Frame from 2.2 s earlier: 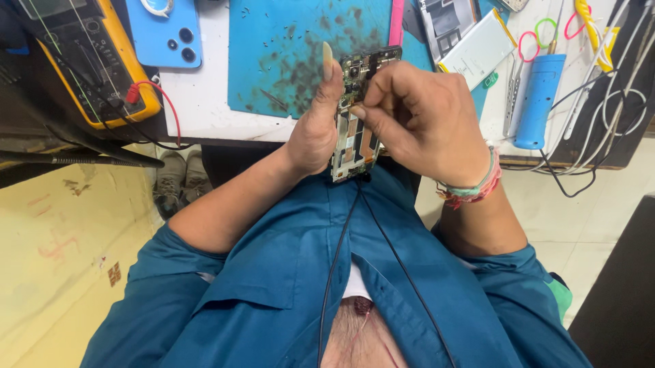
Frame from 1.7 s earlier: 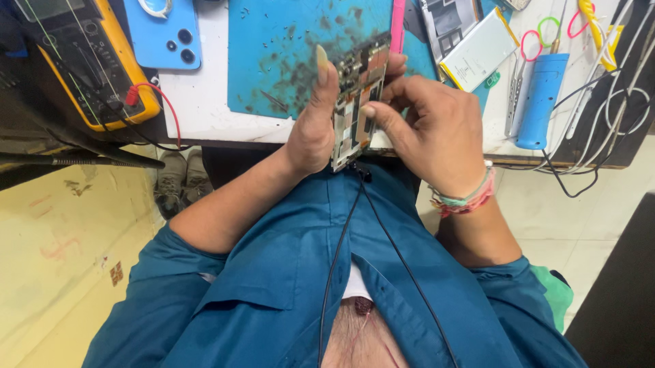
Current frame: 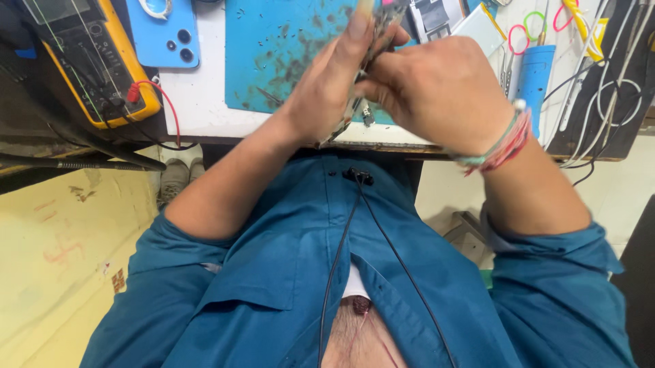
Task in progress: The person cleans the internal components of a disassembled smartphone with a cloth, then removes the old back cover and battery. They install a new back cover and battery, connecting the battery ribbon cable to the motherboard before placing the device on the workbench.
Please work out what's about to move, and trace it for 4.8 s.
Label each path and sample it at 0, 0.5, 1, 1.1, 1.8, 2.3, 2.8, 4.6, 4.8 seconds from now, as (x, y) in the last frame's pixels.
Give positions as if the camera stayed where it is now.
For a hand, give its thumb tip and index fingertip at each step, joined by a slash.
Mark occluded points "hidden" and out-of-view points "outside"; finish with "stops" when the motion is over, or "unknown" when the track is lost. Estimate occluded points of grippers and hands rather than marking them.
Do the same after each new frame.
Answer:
disassembled smartphone chassis: (360, 70) (344, 45) (329, 23) (335, 44) (338, 83) (344, 87) (308, 59) (454, 56) (380, 56)
translucent plastic film: (385, 22) (357, 53) (638, 12) (635, 23) hidden hidden hidden hidden hidden
right hand: (363, 95)/(390, 88) (354, 105)/(392, 122) (603, 56)/(598, 24) (616, 45)/(606, 32) (451, 51)/(458, 43) (355, 95)/(355, 85) (357, 135)/(380, 102) (500, 104)/(454, 84) (438, 87)/(393, 82)

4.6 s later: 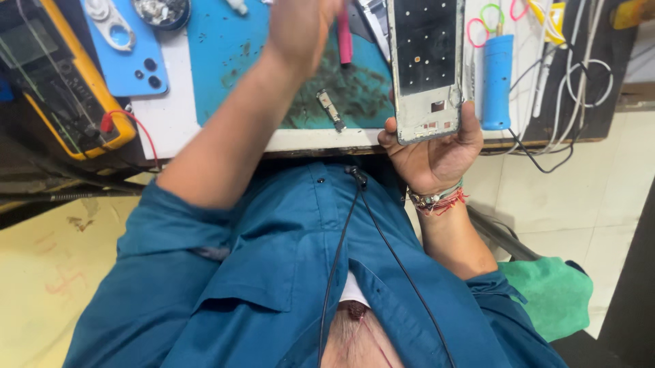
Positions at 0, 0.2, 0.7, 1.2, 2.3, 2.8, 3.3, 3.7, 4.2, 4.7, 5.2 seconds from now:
disassembled smartphone chassis: (426, 59) (353, 64) (238, 109) (299, 91) (307, 63) (306, 54) (311, 50) stops
pink utility knife: (345, 33) (345, 33) (345, 33) (345, 33) (371, 65) (324, 36) (321, 36) hidden hidden hidden hidden
left hand: outside (330, 63)/(357, 50) (244, 102)/(259, 92) (298, 94)/(291, 76) (301, 63)/(292, 38) (302, 63)/(294, 34) (308, 65)/(296, 37) (313, 68)/(303, 39) (312, 67)/(301, 44) (310, 66)/(303, 42) (313, 61)/(304, 45)
right hand: (475, 105)/(428, 86) (412, 90)/(368, 88) (330, 111)/(335, 94) (374, 6)/(391, 6) (384, 79)/(378, 55) (355, 46)/(336, 32) (356, 56)/(340, 40) (356, 56)/(338, 38) (323, 125)/(318, 120) (357, 45)/(351, 41) (338, 84)/(327, 73)

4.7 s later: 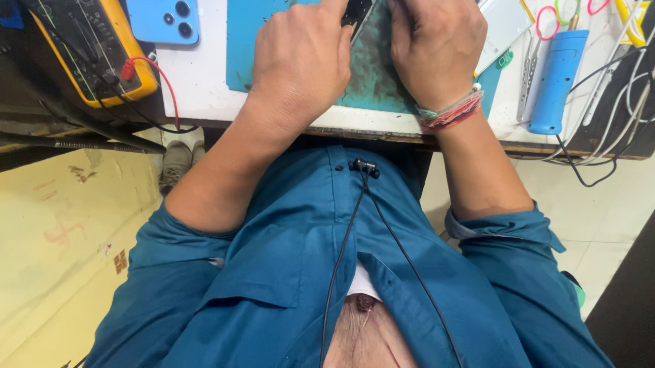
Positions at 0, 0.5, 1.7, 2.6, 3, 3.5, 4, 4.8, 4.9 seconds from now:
disassembled smartphone chassis: (356, 15) (355, 15) (364, 9) (361, 4) (353, 14) outside (321, 18) stops
pink utility knife: hidden hidden hidden hidden (439, 36) (417, 73) (364, 25) (434, 94) (437, 87)
left hand: (349, 31)/(343, 1) (353, 25)/(344, 5) (362, 21)/(354, 1) (355, 19)/outside outside (338, 9)/(340, 11) (278, 48)/(345, 13) (281, 65)/(350, 3) (283, 65)/outside
right hand: (404, 9)/(398, 3) (377, 55)/(367, 41) (399, 7)/outside (389, 30)/(379, 9) (433, 42)/(436, 34) (400, 64)/(404, 57) (374, 40)/(370, 32) (358, 68)/(347, 46) (357, 64)/(345, 48)

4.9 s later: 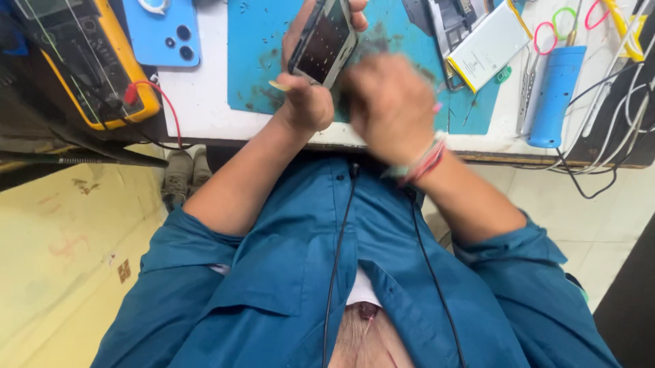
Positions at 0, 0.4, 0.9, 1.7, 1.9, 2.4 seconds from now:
disassembled smartphone chassis: (323, 43) (326, 37) (329, 40) (342, 28) (340, 43) (331, 22)
pink utility knife: (436, 106) (463, 73) (437, 119) (418, 60) (414, 45) (402, 8)
left hand: (284, 87)/(345, 10) (282, 79)/(348, 22) (287, 66)/outside (251, 95)/(284, 25) (325, 50)/(326, 19) (314, 47)/(315, 7)
right hand: (356, 82)/(344, 67) (370, 55)/(365, 48) (352, 82)/(342, 70) (413, 18)/(412, 17) (406, 7)/(406, 15) (397, 19)/(395, 10)

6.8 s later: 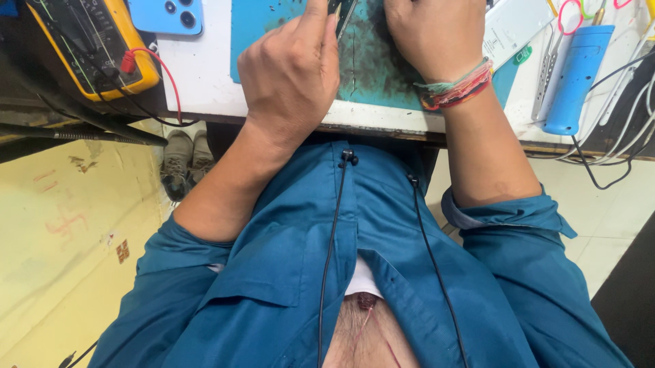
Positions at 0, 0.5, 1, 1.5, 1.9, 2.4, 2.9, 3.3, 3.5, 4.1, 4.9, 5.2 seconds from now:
disassembled smartphone chassis: (342, 14) (342, 17) (345, 17) (343, 19) (337, 27) (334, 30) (307, 20) (309, 26) (318, 26) (309, 32) (317, 43) (320, 35)
pink utility knife: hidden hidden hidden hidden (374, 54) (410, 37) (366, 26) (424, 56) (461, 76) (448, 89) (432, 106) (431, 113)
left hand: (328, 23)/outside (329, 26)/outside (332, 28)/outside (334, 22)/outside (320, 7)/outside (334, 20)/(337, 1) (293, 40)/(263, 26) (315, 45)/(284, 41) (311, 59)/(305, 23) (273, 68)/(322, 8) (277, 106)/(331, 5) (281, 96)/(331, 4)

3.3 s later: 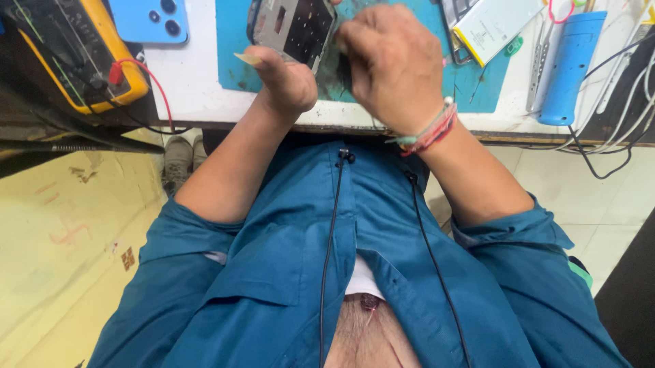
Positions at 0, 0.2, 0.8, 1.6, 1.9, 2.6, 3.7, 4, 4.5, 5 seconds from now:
disassembled smartphone chassis: (293, 27) (300, 25) (293, 32) (298, 43) (301, 34) (280, 29) (289, 39) (291, 38) (285, 37) (276, 34)
pink utility knife: (407, 51) (445, 69) (433, 84) (418, 101) (418, 109) (372, 26) hidden hidden (361, 32) hidden
left hand: (301, 46)/(267, 42) (295, 59)/(286, 23) (258, 70)/(304, 8) (261, 107)/(311, 4) (263, 97)/(312, 3) (243, 62)/outside (278, 75)/(277, 39) (280, 74)/(281, 39) (271, 74)/(274, 42) (273, 64)/(247, 57)
right hand: (357, 42)/(347, 39) (357, 40)/(346, 34) (347, 64)/(341, 59) (335, 91)/(323, 72) (341, 92)/(327, 68) (367, 37)/(364, 34) (357, 37)/(351, 35) (353, 41)/(349, 41) (352, 39)/(351, 37) (358, 40)/(352, 27)

